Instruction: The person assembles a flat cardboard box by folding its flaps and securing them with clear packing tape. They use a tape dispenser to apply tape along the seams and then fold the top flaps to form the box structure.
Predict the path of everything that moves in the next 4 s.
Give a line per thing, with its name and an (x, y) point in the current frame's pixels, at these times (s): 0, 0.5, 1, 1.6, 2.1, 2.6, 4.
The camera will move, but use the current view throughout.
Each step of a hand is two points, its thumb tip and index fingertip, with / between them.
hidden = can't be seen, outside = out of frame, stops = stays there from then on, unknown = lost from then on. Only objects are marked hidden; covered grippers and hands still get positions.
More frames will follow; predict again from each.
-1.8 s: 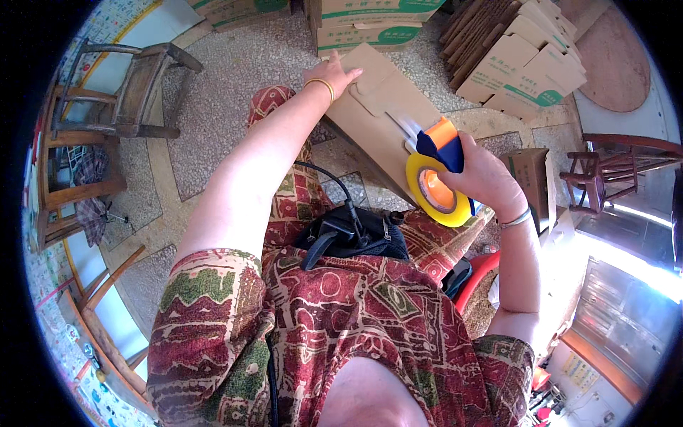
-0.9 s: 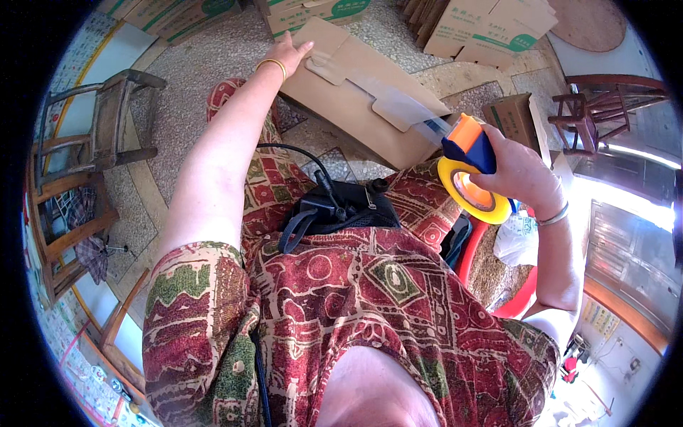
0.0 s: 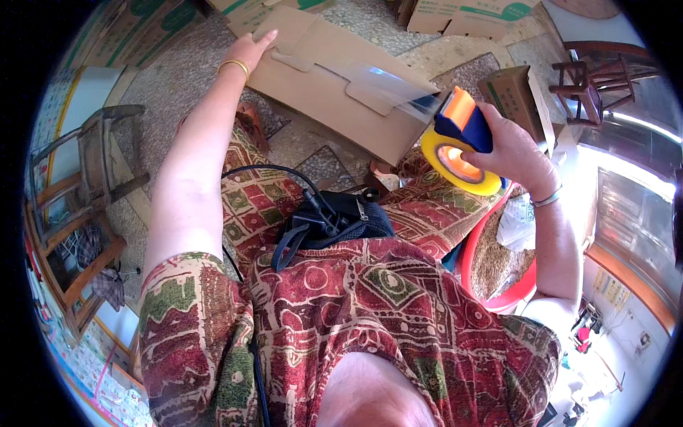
brown cardboard box with green print: (341, 85) (345, 88) (340, 88) (345, 86) (339, 79) (328, 66) (317, 74)
blue and orange tape dispenser with yellow roll: (462, 142) (446, 170) (464, 164) (473, 149) (463, 131) (456, 124) (449, 115)
left hand: (278, 31)/(254, 38) (282, 25)/(261, 38) (278, 29)/(268, 33) (280, 27)/(263, 38) (314, 59)/(306, 44) (384, 132)/(402, 114) (353, 128)/(369, 103)
right hand: (465, 156)/(476, 110) (458, 185)/(456, 132) (467, 170)/(477, 122) (473, 154)/(484, 112) (458, 128)/(467, 94) (447, 123)/(455, 88) (440, 112)/(448, 81)

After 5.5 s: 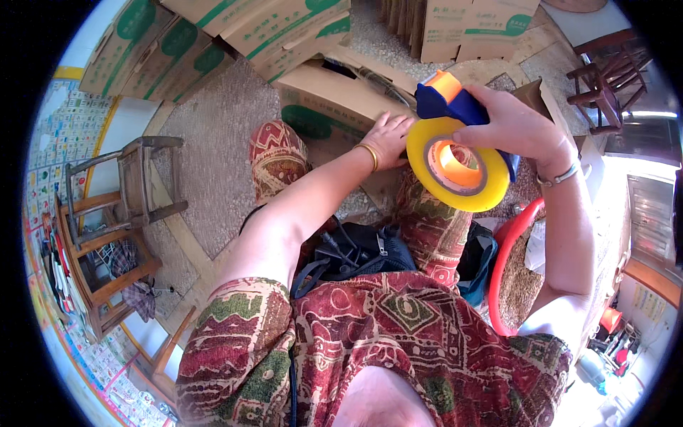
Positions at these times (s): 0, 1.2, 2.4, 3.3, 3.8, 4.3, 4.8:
brown cardboard box with green print: (341, 109) (335, 118) (347, 120) (342, 130) (345, 130) (342, 137) (336, 138)
blue and orange tape dispenser with yellow roll: (457, 144) (453, 157) (454, 182) (440, 182) (434, 187) (427, 187) (424, 192)
left hand: (409, 156)/(419, 127) (374, 179)/(400, 149) (386, 178)/(405, 154) (384, 194)/(406, 165) (381, 196)/(401, 168) (355, 146)/(352, 120) (343, 130)/(322, 97)
right hand: (460, 140)/(459, 102) (449, 154)/(450, 121) (443, 178)/(448, 157) (446, 189)/(454, 155) (438, 196)/(444, 162) (428, 203)/(437, 166) (421, 206)/(433, 170)

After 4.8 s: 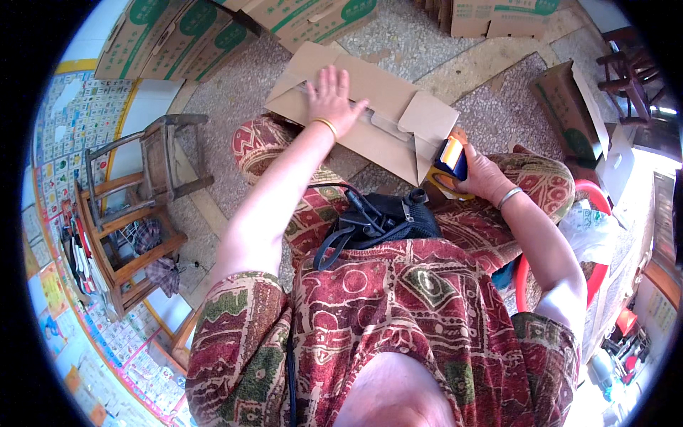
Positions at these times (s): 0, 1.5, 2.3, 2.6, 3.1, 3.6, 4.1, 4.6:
brown cardboard box with green print: (361, 111) (346, 106) (319, 95) (319, 97) (321, 92) (329, 89) (335, 88) (340, 84)
blue and orange tape dispenser with yellow roll: (451, 167) (436, 147) (397, 120) (379, 104) (393, 120) (378, 134) (385, 132) (385, 133)
left hand: (367, 103)/(345, 70) (383, 147)/(375, 107) (367, 137)/(347, 87) (337, 102)/(330, 69) (326, 89)/(323, 57) (341, 103)/(336, 67) (371, 85)/(356, 73) (367, 100)/(354, 77)
right hand: (449, 181)/(461, 144) (443, 157)/(449, 126) (386, 125)/(401, 88) (368, 107)/(379, 69) (390, 128)/(405, 83) (379, 141)/(390, 114) (384, 142)/(397, 117) (384, 148)/(400, 123)

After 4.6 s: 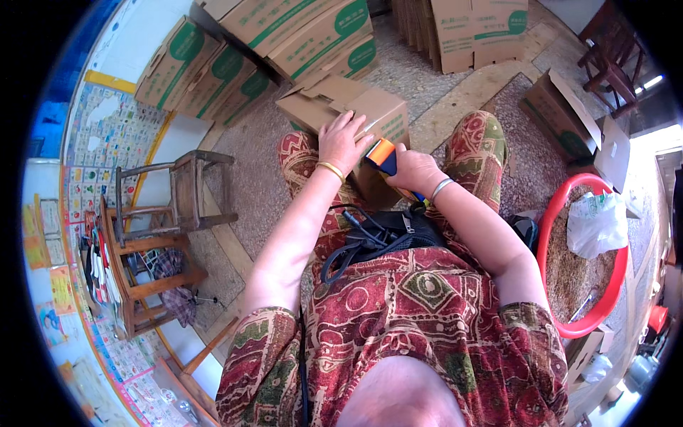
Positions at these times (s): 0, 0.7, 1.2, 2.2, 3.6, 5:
brown cardboard box with green print: (348, 123) (354, 122) (373, 111) (381, 106) (389, 104) (379, 93)
blue and orange tape dispenser with yellow roll: (391, 165) (388, 179) (399, 162) (401, 167) (384, 172) (400, 168)
left hand: (371, 136)/(359, 116) (370, 150)/(357, 128) (380, 113)/(371, 93) (379, 114)/(373, 94) (375, 143)/(365, 118) (397, 124)/(408, 132)
right hand: (390, 179)/(403, 156) (388, 199)/(406, 168) (388, 169)/(413, 143) (391, 173)/(415, 154) (384, 189)/(399, 162) (386, 164)/(417, 151)

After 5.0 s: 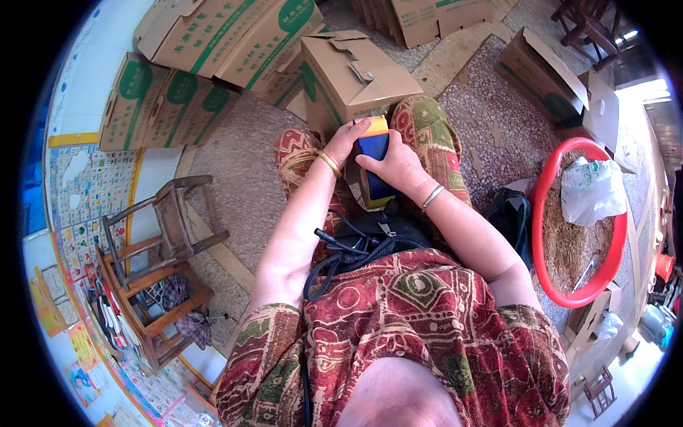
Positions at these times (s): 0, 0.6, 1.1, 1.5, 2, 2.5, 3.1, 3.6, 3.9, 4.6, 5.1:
blue and orange tape dispenser with yellow roll: (375, 160) (345, 172) (319, 171) (311, 183) (292, 199) (291, 216) (294, 215) (327, 185) (334, 174) (327, 170) (334, 170)
orange-handled scissors: hidden hidden hidden hidden (458, 253) hidden hidden (546, 172) (480, 225) (473, 218) (452, 196)
left hand: (364, 116)/(377, 121) (339, 129)/(356, 125) (299, 130)/(319, 118) (281, 138)/(300, 125) (249, 154)/(274, 139) (234, 178)/(259, 160) (252, 176)/(280, 163) (305, 136)/(324, 127) (319, 130)/(335, 121) (303, 129)/(315, 119) (314, 128)/(325, 119)
right hand: (359, 160)/(389, 139) (344, 176)/(366, 142) (321, 181)/(334, 140) (445, 108)/(437, 91) (464, 234)/(466, 234) (457, 249)/(458, 250) (480, 224)/(475, 224) (585, 156)/(576, 142) (518, 164)/(498, 159) (494, 180)/(456, 188) (478, 182)/(438, 167)

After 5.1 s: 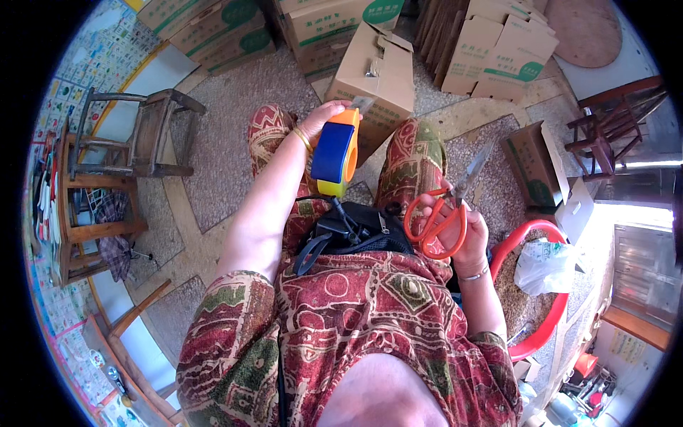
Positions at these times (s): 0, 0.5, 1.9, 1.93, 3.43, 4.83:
blue and orange tape dispenser with yellow roll: (336, 153) (335, 158) (338, 164) (338, 164) (339, 167) (381, 146)
orange-handled scissors: (447, 207) (446, 170) (401, 141) (401, 141) hidden hidden
left hand: (342, 107)/(351, 106) (342, 111)/(350, 108) (349, 121)/(345, 122) (349, 121)/(345, 122) (349, 127)/(344, 123) (393, 111)/(375, 106)
right hand: (470, 205)/(440, 183) (458, 185)/(432, 162) (388, 152)/(395, 140) (388, 152)/(394, 141) (417, 241)/(416, 244) (369, 177)/(398, 141)

